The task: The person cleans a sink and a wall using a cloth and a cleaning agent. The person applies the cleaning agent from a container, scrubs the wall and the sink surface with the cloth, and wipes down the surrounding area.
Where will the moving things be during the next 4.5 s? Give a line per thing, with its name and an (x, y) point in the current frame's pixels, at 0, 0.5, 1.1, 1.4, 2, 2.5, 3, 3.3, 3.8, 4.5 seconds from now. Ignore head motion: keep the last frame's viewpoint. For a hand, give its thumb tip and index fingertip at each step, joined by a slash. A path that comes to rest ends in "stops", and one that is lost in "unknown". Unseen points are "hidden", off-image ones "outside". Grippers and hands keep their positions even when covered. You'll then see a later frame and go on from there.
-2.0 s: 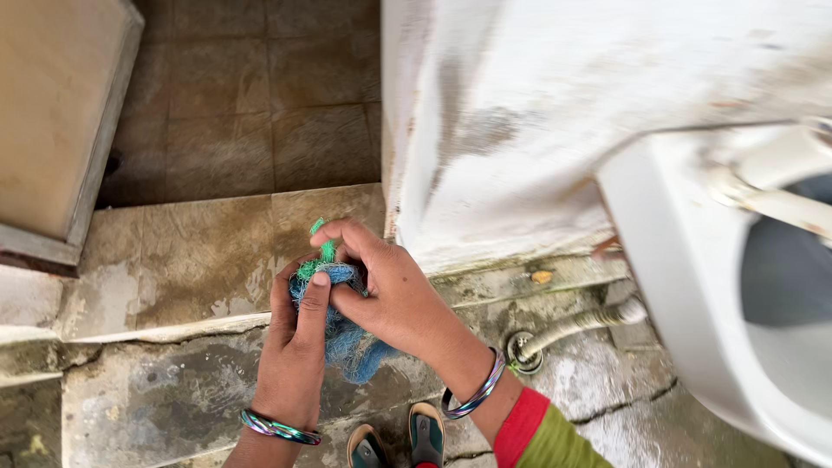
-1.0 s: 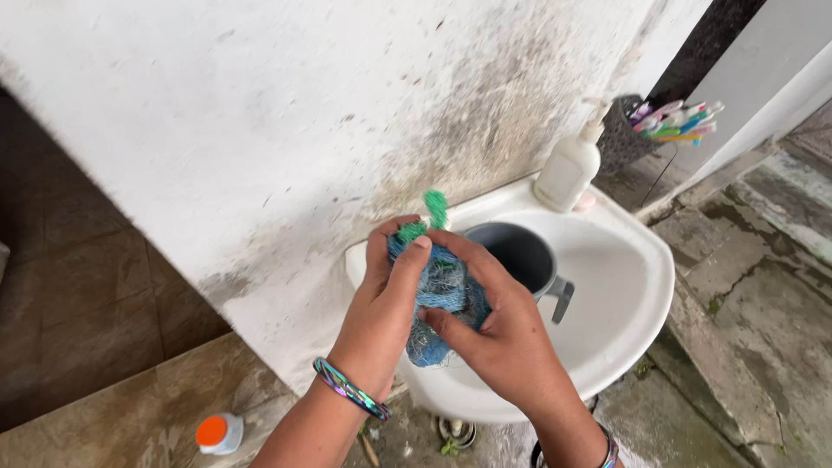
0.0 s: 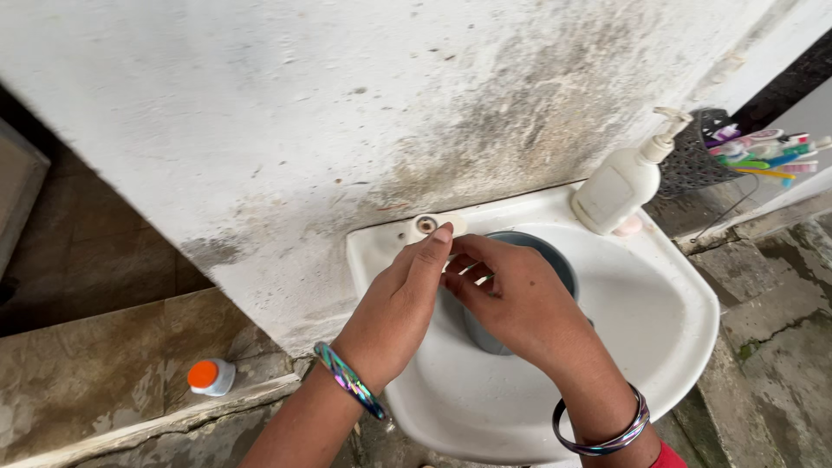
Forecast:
blue-green mesh scrubbing cloth: (495, 287) (470, 303) (470, 303) (470, 303) (497, 292) (499, 291) (502, 291) (534, 296) stops
grey plastic mug: (513, 292) (513, 292) (513, 292) (513, 292) (513, 292) (513, 292) (513, 292) (513, 278) (557, 345) (688, 269)
left hand: (438, 237)/(450, 236) (102, 347)/(177, 318) (114, 373)/(165, 338) (289, 337)/(315, 299) (466, 321)/(463, 293) (471, 314)/(470, 301) (473, 317)/(478, 294) (474, 318)/(478, 294) (477, 294)/(482, 291) (523, 218)/(540, 217)
right hand: (448, 278)/(439, 251) (155, 401)/(161, 352) (125, 403)/(124, 368) (292, 352)/(287, 321) (503, 286)/(484, 265) (480, 300)/(482, 293) (501, 328)/(495, 284) (494, 344)/(486, 311) (561, 355)/(536, 323) (672, 266)/(658, 247)

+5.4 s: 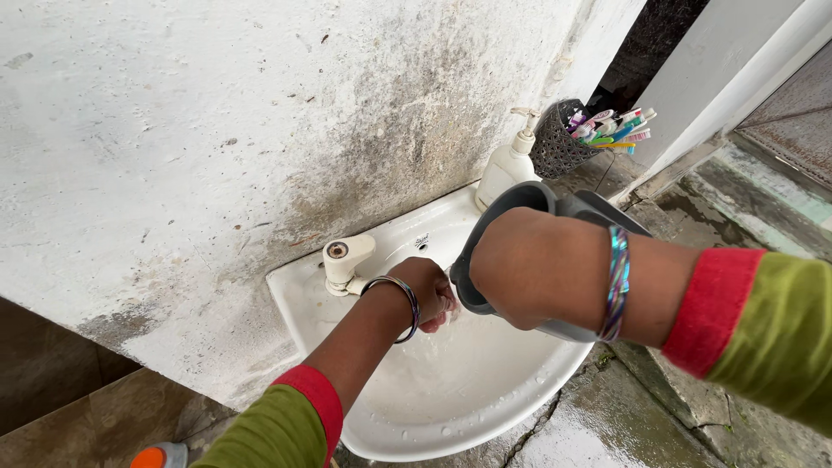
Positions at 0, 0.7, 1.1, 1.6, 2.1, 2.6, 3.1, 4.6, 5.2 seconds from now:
grey plastic mug: (520, 247) (453, 305) (436, 297) (430, 297) (437, 305) stops
cream plastic tap handle: (347, 254) (347, 254) (347, 254) (347, 254) (336, 251) (347, 251) (358, 251) (330, 260) (330, 260)
left hand: (448, 301)/(453, 313) (397, 351)/(392, 328) (388, 335)/(389, 322) (378, 331)/(386, 324) (384, 278)/(377, 270) (352, 265)/(361, 249) (348, 283)/(365, 259) outside outside
right hand: (526, 300)/(532, 293) (466, 328)/(442, 329) (454, 344)/(422, 323) (434, 344)/(405, 328) (405, 274)/(403, 277) (374, 254)/(371, 248) (373, 263)/(371, 259) outside outside

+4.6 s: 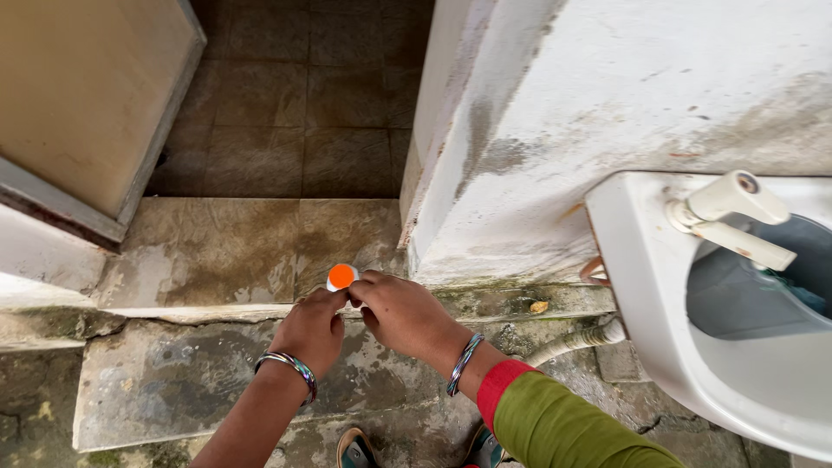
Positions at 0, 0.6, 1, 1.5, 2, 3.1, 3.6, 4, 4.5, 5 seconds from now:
clear jar with orange lid: (342, 278) (342, 278) (344, 280) (348, 280) (346, 300) (683, 254) outside (718, 231) (697, 215) (753, 222)
left hand: (337, 316)/(345, 297) (332, 313)/(326, 278) (335, 316)/(324, 279) (333, 316)/(324, 282) (356, 317)/(331, 272) (771, 316)/(714, 211) outside (791, 297)/(760, 214) (734, 273)/(787, 146) (785, 245)/outside
right hand: (370, 314)/(361, 304) (345, 290)/(333, 275) (363, 295)/(331, 273) (354, 283)/(336, 277) (341, 298)/(338, 270) (826, 239)/(788, 199) outside outside (765, 218)/(809, 181) (822, 246)/outside

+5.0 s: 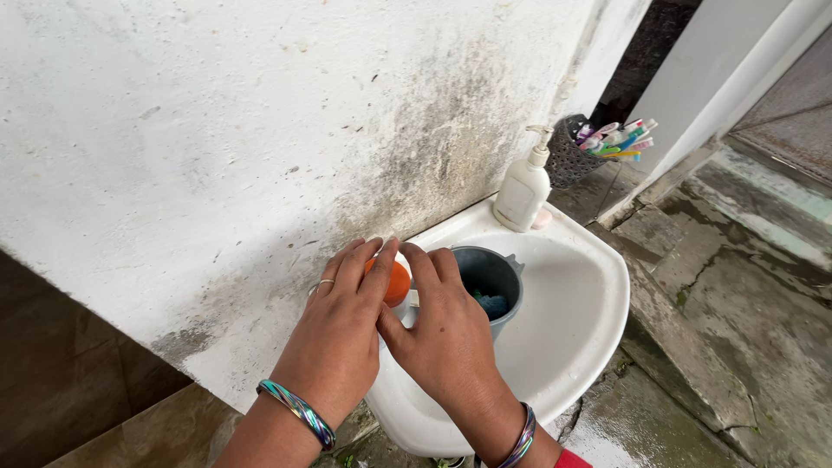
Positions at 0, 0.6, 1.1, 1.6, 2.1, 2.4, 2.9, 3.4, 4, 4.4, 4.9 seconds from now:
white pump bottle: (523, 191) (523, 191) (533, 173) (545, 180) (670, 192) (721, 219) (712, 217) (649, 235) (579, 295) (559, 314) (559, 313)
left hand: (367, 314)/(393, 239) (519, 259)/(533, 205) (519, 226)/(505, 182) (524, 228)/(510, 180) (632, 242)/(619, 188) (701, 261)/(678, 208) (686, 261)/(670, 218) (623, 281)/(609, 246) (546, 335)/(540, 315) (525, 326)/(522, 338) (530, 322)/(523, 336)
right hand: (373, 310)/(409, 245) (532, 243)/(534, 225) (522, 183)/(542, 161) (539, 183)/(551, 173) (646, 195)/(676, 161) (692, 224)/(710, 204) (689, 228)/(696, 214) (631, 247)/(634, 238) (566, 305)/(566, 296) (547, 327)/(546, 318) (538, 332)/(537, 324)

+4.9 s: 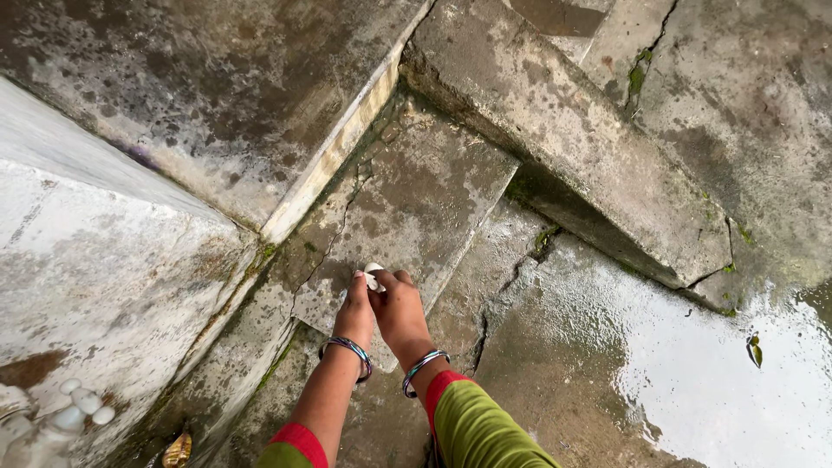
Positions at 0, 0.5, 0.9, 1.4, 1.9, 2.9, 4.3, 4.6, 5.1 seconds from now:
white pump bottle: (374, 278) (390, 285) stops
left hand: (358, 274)/(369, 283) (317, 289)/(338, 281) (292, 297)/(339, 268) unknown
right hand: (372, 292)/(372, 272) (358, 304)/(368, 264) (345, 308)/(348, 271) outside/(229, 344) unknown

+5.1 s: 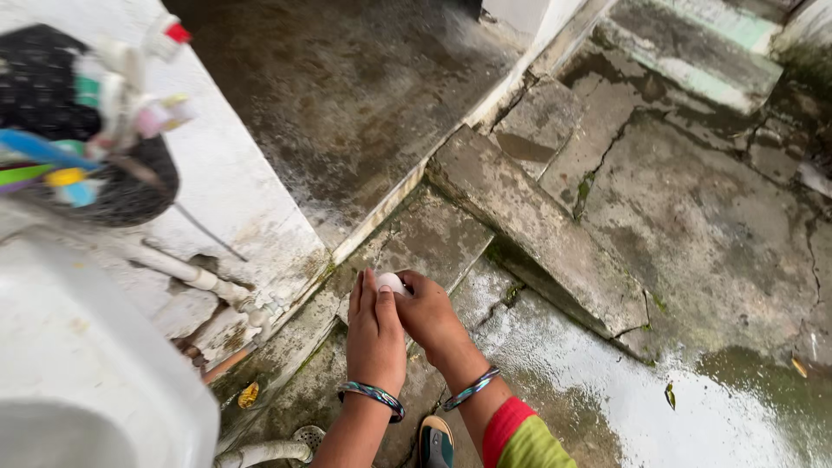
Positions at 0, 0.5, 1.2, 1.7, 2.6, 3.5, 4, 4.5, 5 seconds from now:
pale pink soap bar: (391, 285) (392, 306) (389, 338) (388, 332) (388, 332) (388, 332) (388, 332) (388, 332) hidden
left hand: (383, 289)/(368, 270) (374, 306)/(369, 301) (373, 339)/(372, 342) (375, 342)/(376, 344) (371, 314)/(379, 305) (287, 354)/(290, 286) outside outside outside
right hand: (386, 291)/(392, 281) (390, 312)/(391, 312) (388, 343)/(389, 340) (398, 356)/(395, 350) (385, 316)/(373, 312) (331, 337)/(295, 302) outside outside outside

